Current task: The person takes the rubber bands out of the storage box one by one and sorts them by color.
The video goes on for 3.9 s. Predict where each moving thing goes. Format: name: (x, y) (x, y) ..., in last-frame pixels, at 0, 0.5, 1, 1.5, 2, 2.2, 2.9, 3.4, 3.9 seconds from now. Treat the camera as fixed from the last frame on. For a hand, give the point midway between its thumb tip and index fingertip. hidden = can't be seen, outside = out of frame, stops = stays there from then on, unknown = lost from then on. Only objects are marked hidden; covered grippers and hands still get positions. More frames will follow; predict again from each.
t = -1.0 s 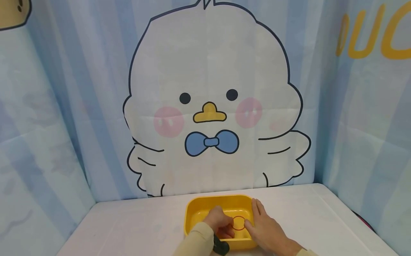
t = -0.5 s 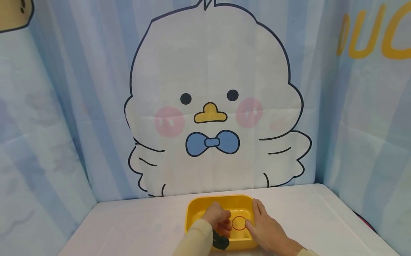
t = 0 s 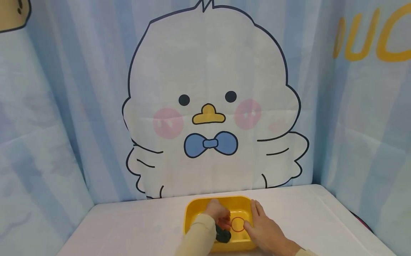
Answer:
red rubber band: (238, 224) (238, 224) (238, 224) (239, 226) (239, 223) (238, 222) (236, 215) (234, 217) hidden

